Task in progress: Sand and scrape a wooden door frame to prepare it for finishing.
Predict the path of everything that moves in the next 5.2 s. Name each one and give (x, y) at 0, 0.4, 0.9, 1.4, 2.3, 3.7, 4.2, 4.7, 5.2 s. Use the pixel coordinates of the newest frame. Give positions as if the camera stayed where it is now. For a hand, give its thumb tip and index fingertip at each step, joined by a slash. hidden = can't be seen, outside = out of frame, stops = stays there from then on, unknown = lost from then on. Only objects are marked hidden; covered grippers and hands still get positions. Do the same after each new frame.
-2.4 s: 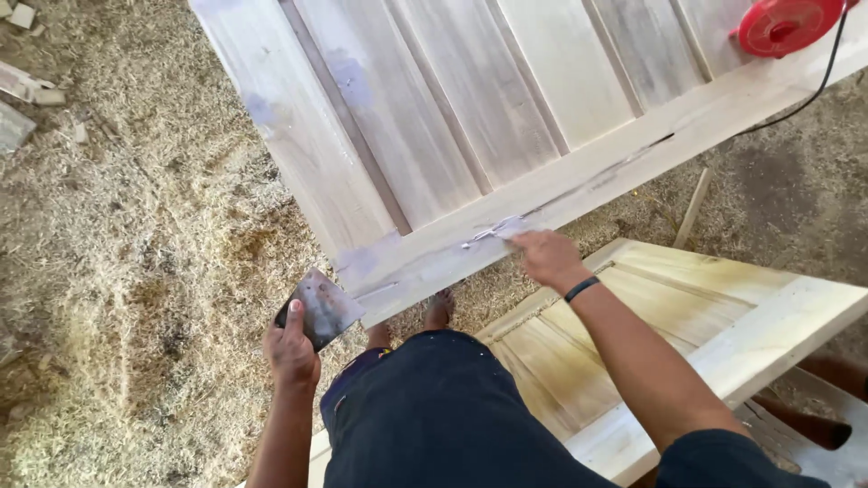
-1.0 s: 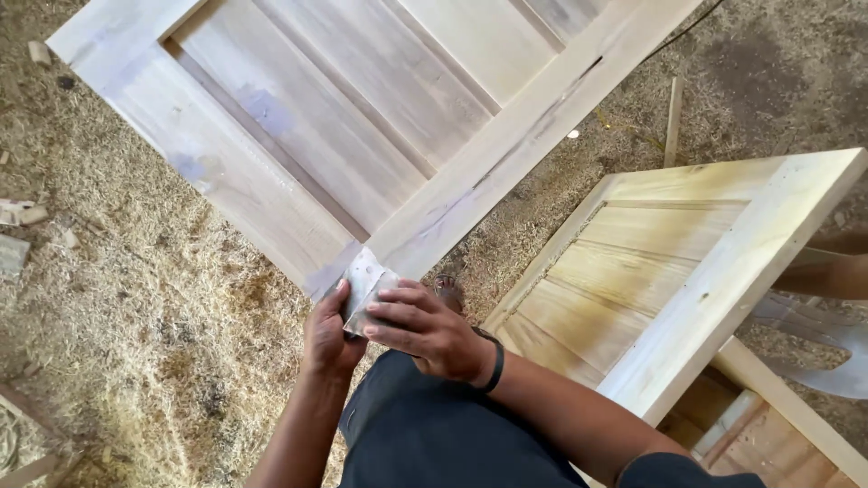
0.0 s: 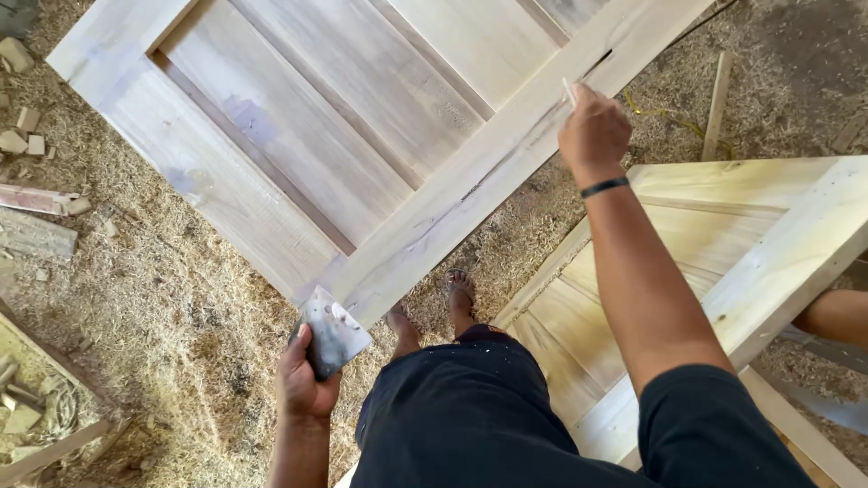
metal scraper with rust spots: (332, 333) (351, 302) (344, 303) (325, 300) (397, 228) (341, 184) (340, 187) (332, 194) (334, 195)
dark metal putty scraper: (571, 94) (514, 197) (492, 215) (484, 213) (522, 105) (440, 207) (466, 174) (481, 158) (436, 204)
left hand: (302, 327)/(318, 311) (324, 291)/(332, 278) (316, 295)/(329, 289) (300, 290)/(315, 283) (369, 224)/(374, 217) (321, 167)/(330, 172) (320, 170)/(327, 178) (310, 182)/(315, 183) (310, 183)/(315, 182)
right hand: (575, 110)/(578, 91) (519, 187)/(519, 180) (500, 208)/(502, 201) (492, 204)/(496, 198) (544, 118)/(520, 106) (449, 224)/(431, 217) (470, 200)/(444, 192) (488, 178)/(478, 156) (424, 228)/(419, 197)

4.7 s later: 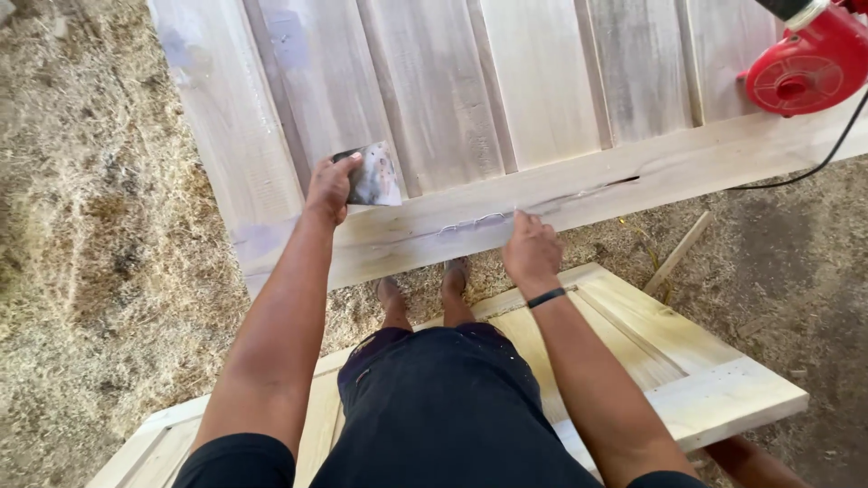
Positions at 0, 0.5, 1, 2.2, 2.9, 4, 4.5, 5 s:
metal scraper with rust spots: (372, 176) (373, 177) (374, 177) (458, 205) (525, 194) (590, 222) (583, 196) (581, 181)
dark metal putty scraper: (519, 216) (463, 235) (566, 207) (663, 170) (601, 186) (697, 167) (645, 226) (637, 187)
left hand: (359, 155)/(361, 158) (358, 156)/(361, 157) (360, 155)/(362, 158) (463, 184)/(451, 188) (508, 172)/(513, 175) (593, 190)/(592, 197) (589, 160)/(586, 169) (588, 154)/(579, 165)
right hand: (517, 235)/(517, 212) (442, 249)/(451, 221) (588, 216)/(560, 207) (676, 178)/(660, 160) (611, 203)/(601, 182) (726, 159)/(729, 141) (653, 220)/(651, 203) (649, 210)/(637, 192)

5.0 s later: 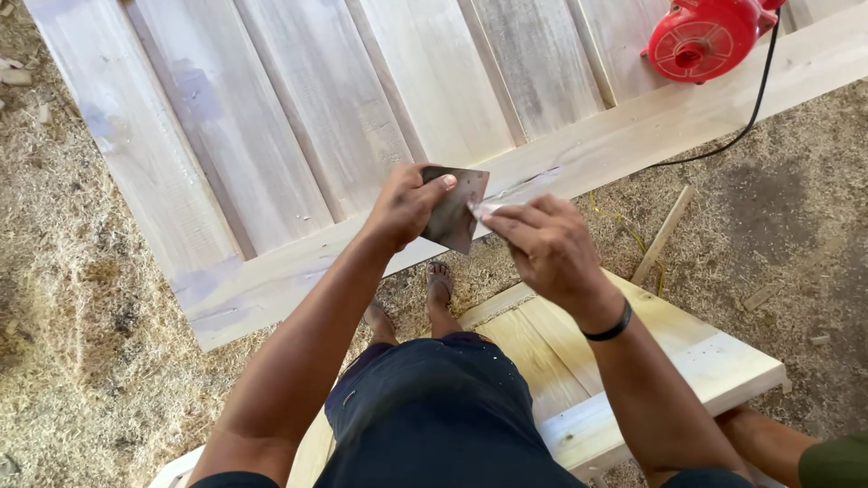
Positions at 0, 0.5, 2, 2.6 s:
metal scraper with rust spots: (454, 206) (382, 183) (379, 190) (375, 193)
dark metal putty scraper: (484, 210) (545, 182) (510, 203) (553, 187)
left hand: (452, 180)/(453, 190) (371, 164)/(372, 175) (374, 167)/(372, 179) (371, 170)/(367, 181)
right hand: (502, 231)/(483, 215) (553, 196)/(539, 186) (511, 212)/(503, 203) (552, 206)/(535, 197)

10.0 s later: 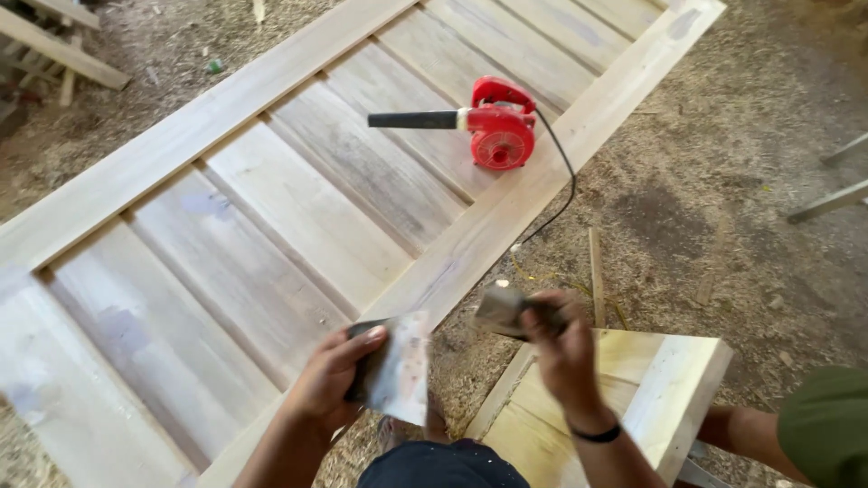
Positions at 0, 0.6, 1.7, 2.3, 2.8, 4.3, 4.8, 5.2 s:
metal scraper with rust spots: (393, 366) (405, 371) (481, 382) (463, 373) (405, 333) (349, 255) (231, 372) (233, 344)
dark metal putty scraper: (513, 313) (470, 344) (461, 329) (498, 355) (438, 372) (447, 311) (542, 326) (533, 326)
left hand: (377, 329)/(390, 330) (406, 328)/(419, 335) (471, 430)/(477, 403) (448, 418)/(460, 383) (380, 309)/(397, 306) (317, 242)/(332, 239) (203, 357)/(209, 371) (200, 337)/(213, 344)
right hand: (525, 318)/(524, 303) (473, 320)/(479, 301) (506, 354)/(477, 334) (512, 350)/(496, 320) (460, 397)/(456, 377) (470, 331)/(451, 313) (550, 326)/(539, 305) (542, 324)/(531, 304)

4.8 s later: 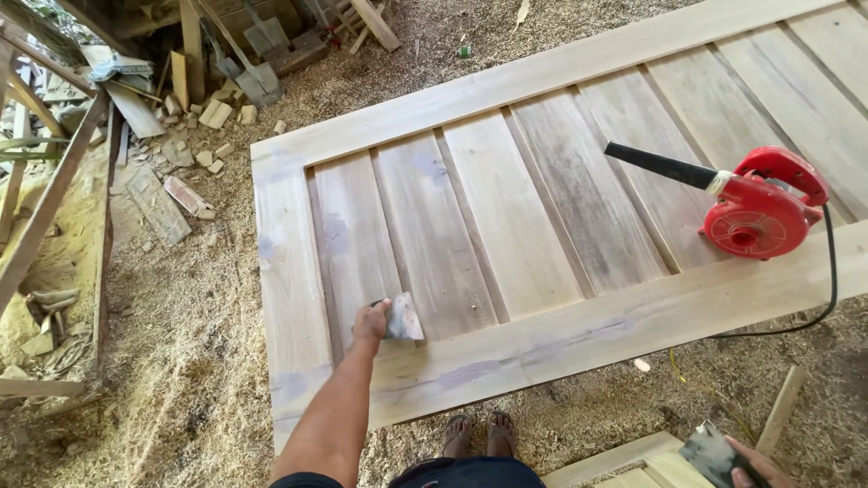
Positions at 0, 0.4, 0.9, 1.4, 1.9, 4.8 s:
metal scraper with rust spots: (400, 319) (411, 298) (395, 308) (381, 311) (378, 336) (501, 393)
dark metal putty scraper: (713, 454) (701, 447) (707, 442) (704, 429) (693, 427) (670, 333)
left hand: (389, 297)/(387, 309) (394, 281)/(398, 290) (375, 292)/(384, 295) (358, 305)/(368, 299) (357, 328)/(367, 323) (475, 411)/(475, 404)
right hand: (727, 462)/(720, 429) (715, 452)/(708, 422) (723, 449)/(722, 423) (727, 439)/(729, 410) (717, 437)/(716, 408) (670, 361)/(685, 330)

